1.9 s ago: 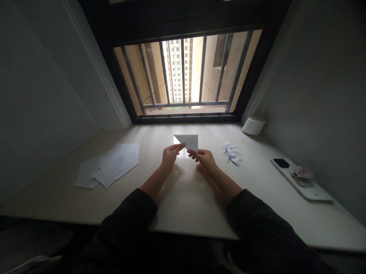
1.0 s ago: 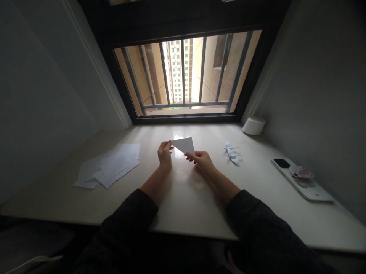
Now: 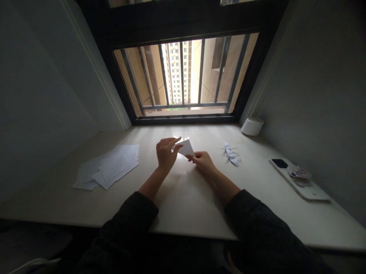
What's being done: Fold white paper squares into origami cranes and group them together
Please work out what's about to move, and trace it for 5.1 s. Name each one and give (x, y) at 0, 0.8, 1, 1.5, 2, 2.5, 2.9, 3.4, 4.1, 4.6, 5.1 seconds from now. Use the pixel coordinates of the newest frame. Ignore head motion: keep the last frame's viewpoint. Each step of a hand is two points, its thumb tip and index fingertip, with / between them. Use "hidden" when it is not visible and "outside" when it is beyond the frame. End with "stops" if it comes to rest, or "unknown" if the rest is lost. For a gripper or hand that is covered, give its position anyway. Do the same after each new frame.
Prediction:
white origami paper square: (185, 148) (187, 152) (186, 152) (188, 141) (190, 141) (190, 139) (189, 141) stops
left hand: (182, 144)/(181, 139) (185, 149)/(184, 149) (181, 145)/(181, 146) (177, 141)/(176, 140) (181, 143)/(180, 143) (179, 142)/(177, 142) (180, 143)/(178, 140) (182, 144)/(179, 141) (181, 144)/(179, 142) (183, 147)/(181, 148) (184, 147)/(182, 149)
right hand: (187, 156)/(188, 160) (193, 152)/(190, 146) (197, 152)/(189, 148) (197, 146)/(196, 146) (199, 144)/(199, 144) (199, 144)/(200, 147) (198, 144)/(200, 144) (200, 144)/(202, 142) (201, 143)/(201, 144) (200, 144)/(202, 145) (192, 147)/(192, 148)

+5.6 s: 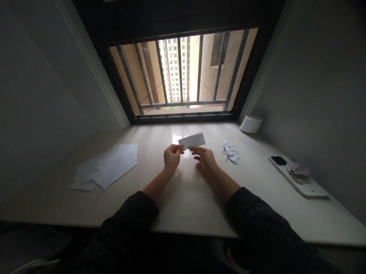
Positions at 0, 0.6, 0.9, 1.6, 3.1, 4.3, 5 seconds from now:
left hand: (184, 145)/(182, 148) (179, 144)/(178, 146) (177, 144)/(175, 144) (184, 146)/(184, 147) (181, 146)/(178, 149) (184, 144)/(189, 147) (179, 143)/(179, 146)
right hand: (191, 147)/(192, 149) (196, 144)/(195, 147) (194, 146)/(193, 151) (189, 149)/(189, 153) (195, 146)/(194, 142) (194, 145)/(190, 147) (197, 144)/(198, 144)

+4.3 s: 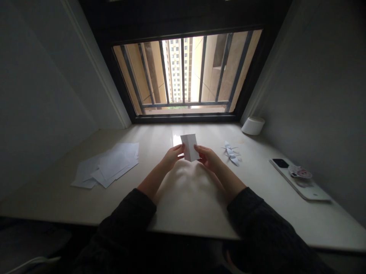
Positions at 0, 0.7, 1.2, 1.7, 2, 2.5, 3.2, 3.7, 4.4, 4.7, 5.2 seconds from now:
white origami paper square: (190, 147) (189, 145) (190, 141) (189, 141) (189, 143) (189, 143) (191, 143) (193, 144) (193, 141) (193, 141) (179, 136)
left hand: (185, 144)/(190, 147) (181, 143)/(180, 147) (180, 142)/(180, 145) (182, 143)/(176, 143) (182, 143)/(180, 142) (182, 143)/(179, 144) (186, 145)/(183, 147) (188, 147)/(185, 150) (187, 145)/(185, 150) (187, 145)/(184, 150) (175, 140)/(173, 146)
right hand: (196, 146)/(191, 147) (199, 145)/(200, 144) (199, 144)/(200, 146) (198, 144)/(201, 146) (198, 145)/(203, 145) (199, 144)/(203, 146) (201, 143)/(206, 144) (202, 142)/(208, 141) (190, 150)/(191, 151) (192, 148)/(192, 151) (205, 141)/(205, 143)

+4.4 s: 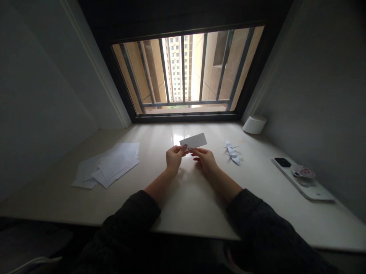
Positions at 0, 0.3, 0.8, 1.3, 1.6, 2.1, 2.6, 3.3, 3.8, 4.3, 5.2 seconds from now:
white origami paper square: (193, 141) (194, 141) (180, 136) (190, 143) (188, 140) (187, 142) (188, 141) (190, 143) stops
left hand: (188, 145)/(185, 150) (188, 144)/(185, 149) (176, 140)/(173, 145) (183, 143)/(179, 141) (189, 148)/(188, 149) (179, 141)/(179, 142) (177, 140)/(176, 145) (181, 143)/(180, 137) (179, 142)/(176, 142) (181, 142)/(182, 147) (180, 146)/(179, 145)
right hand: (191, 150)/(191, 151) (192, 148)/(192, 150) (206, 141)/(205, 143) (193, 149)/(195, 154) (192, 147)/(193, 153) (190, 150)/(190, 155) (192, 148)/(193, 155) (194, 147)/(196, 154) (193, 148)/(193, 149) (193, 147)/(193, 149) (200, 143)/(200, 147)

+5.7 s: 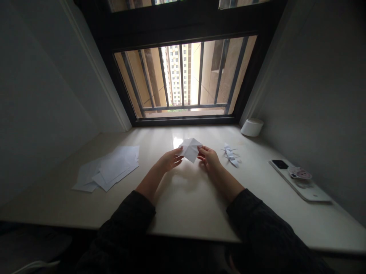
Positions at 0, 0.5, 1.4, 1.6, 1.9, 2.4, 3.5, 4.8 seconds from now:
left hand: (182, 147)/(182, 151) (182, 148)/(181, 148) (182, 147)/(182, 149) (183, 149)/(183, 148) (185, 151)/(185, 150) (187, 153)/(177, 141) (188, 150)/(187, 148) (187, 150)/(187, 147)
right hand: (197, 146)/(196, 148) (191, 151)/(191, 152) (190, 154)/(190, 156) (191, 151)/(191, 153) (194, 149)/(193, 150) (190, 153)/(190, 151) (187, 156)/(191, 153) (188, 155)/(188, 147)

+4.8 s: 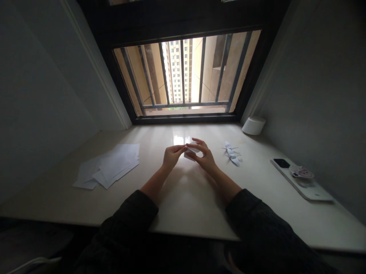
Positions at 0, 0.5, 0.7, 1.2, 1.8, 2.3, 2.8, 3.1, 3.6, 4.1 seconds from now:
right hand: (188, 154)/(188, 145) (188, 153)/(187, 146) (189, 153)/(188, 146) (188, 154)/(189, 143) (186, 157)/(186, 146) (188, 153)/(187, 148) (194, 147)/(195, 146) (196, 146)/(197, 142) (195, 147)/(195, 143) (195, 148)/(194, 143)

